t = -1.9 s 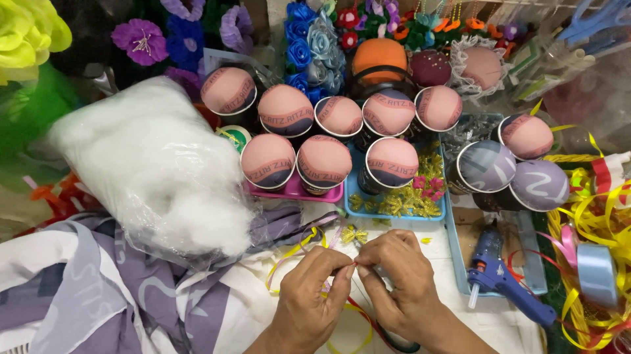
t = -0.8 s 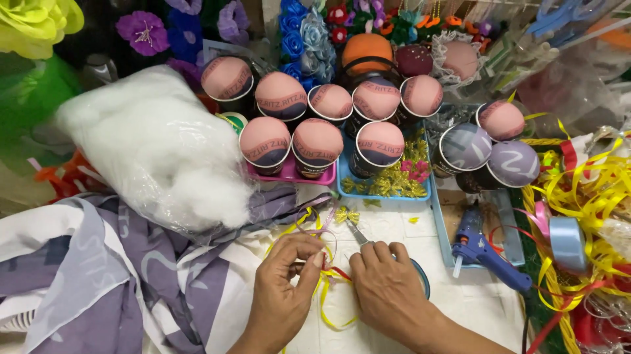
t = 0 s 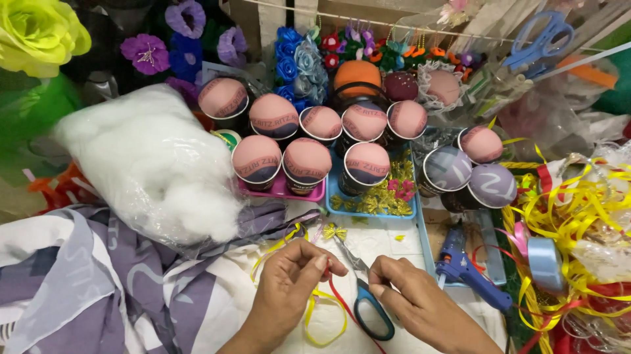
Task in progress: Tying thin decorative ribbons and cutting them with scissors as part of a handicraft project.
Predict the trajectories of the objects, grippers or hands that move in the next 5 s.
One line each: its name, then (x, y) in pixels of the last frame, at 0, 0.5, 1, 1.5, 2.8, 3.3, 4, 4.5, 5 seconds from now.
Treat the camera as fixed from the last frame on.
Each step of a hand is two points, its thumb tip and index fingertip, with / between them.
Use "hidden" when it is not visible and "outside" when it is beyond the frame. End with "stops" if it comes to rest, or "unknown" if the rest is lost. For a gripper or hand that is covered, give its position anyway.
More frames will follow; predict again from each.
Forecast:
thin red ribbon: (340, 299) (355, 308) (351, 309) (344, 297) (357, 321) (353, 307) (369, 237) (372, 217) (371, 212)
left hand: (325, 259)/(332, 267) (365, 279)/(368, 290) (354, 278)/(353, 286) (339, 253)/(342, 261) (332, 258)/(339, 262) (347, 242)/(354, 251) (363, 186)/(370, 196) (357, 168)/(364, 178) (358, 176)/(361, 185)
right hand: (377, 284)/(381, 295) (380, 298)/(390, 305) (381, 309)/(383, 309) (393, 274)/(370, 258) unknown

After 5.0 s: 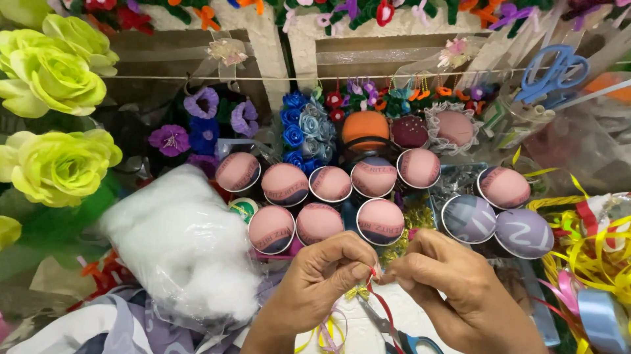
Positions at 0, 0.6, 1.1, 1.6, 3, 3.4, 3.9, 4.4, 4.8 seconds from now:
left hand: (365, 268)/(370, 274) (362, 267)/(368, 275) (362, 267)/(366, 277) (363, 266)/(367, 276) (365, 258)/(370, 270) stops
right hand: (401, 278)/(387, 277) (391, 276)/(381, 279) (390, 278)/(381, 282) (390, 273)/(380, 281) (390, 266)/(378, 270) (387, 266)/(377, 271) (388, 265)/(377, 269) (385, 267)/(378, 275) (382, 262)/(392, 274)

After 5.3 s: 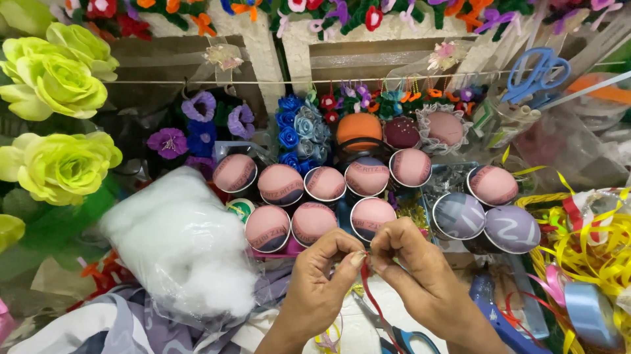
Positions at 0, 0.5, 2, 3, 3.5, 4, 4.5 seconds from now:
thin red ribbon: (369, 292) (366, 304) (352, 315) (367, 318) (372, 298) (370, 293) (366, 294)
left hand: (358, 253)/(362, 263) (362, 254)/(361, 262) (326, 244)/(330, 252) (366, 269)/(368, 271) (364, 268)/(371, 271) (351, 255)/(360, 263) (349, 253)/(356, 263)
right hand: (377, 258)/(376, 258) (368, 253)/(370, 253) (608, 238)/(597, 267) (381, 260)/(380, 266) (379, 261)/(380, 264) (380, 265)/(367, 253) (379, 259)/(365, 247)

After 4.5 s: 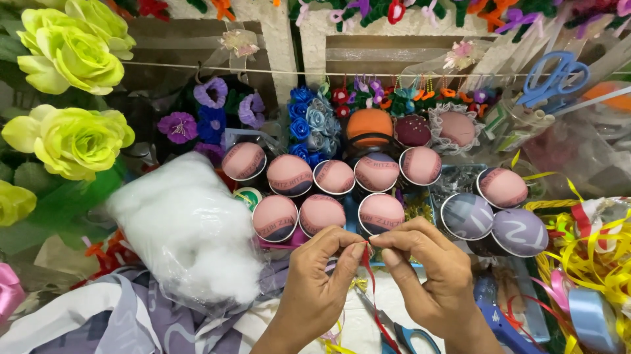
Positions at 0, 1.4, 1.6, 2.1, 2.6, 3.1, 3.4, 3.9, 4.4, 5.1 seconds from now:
thin red ribbon: (374, 285) (368, 311) (367, 308) (367, 290) (369, 289) (371, 316) (363, 285) (367, 290) (369, 303) (374, 312)
left hand: (358, 244)/(365, 254) (364, 256)/(374, 255) (367, 258)/(380, 254) (363, 252)/(373, 248) (371, 255)/(375, 255) (363, 256)/(372, 260) (357, 249)/(367, 255) (363, 256)/(372, 257) (365, 256)/(375, 256) (373, 260)/(378, 261)
right hand: (387, 251)/(375, 239) (386, 253)/(381, 254) (382, 256)/(378, 253) (384, 251)/(373, 236) (388, 248)/(381, 246) (382, 256)/(376, 249) (383, 254)/(367, 242) (385, 261)/(373, 246) (383, 256)/(378, 247) (386, 255)/(388, 261)

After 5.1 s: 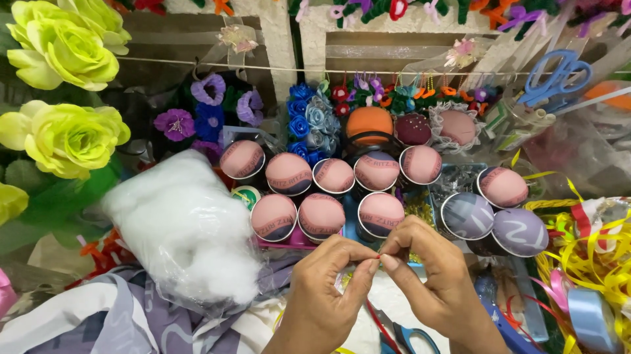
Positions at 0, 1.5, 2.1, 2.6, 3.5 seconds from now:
thin red ribbon: (374, 313) (377, 288) (368, 294) stops

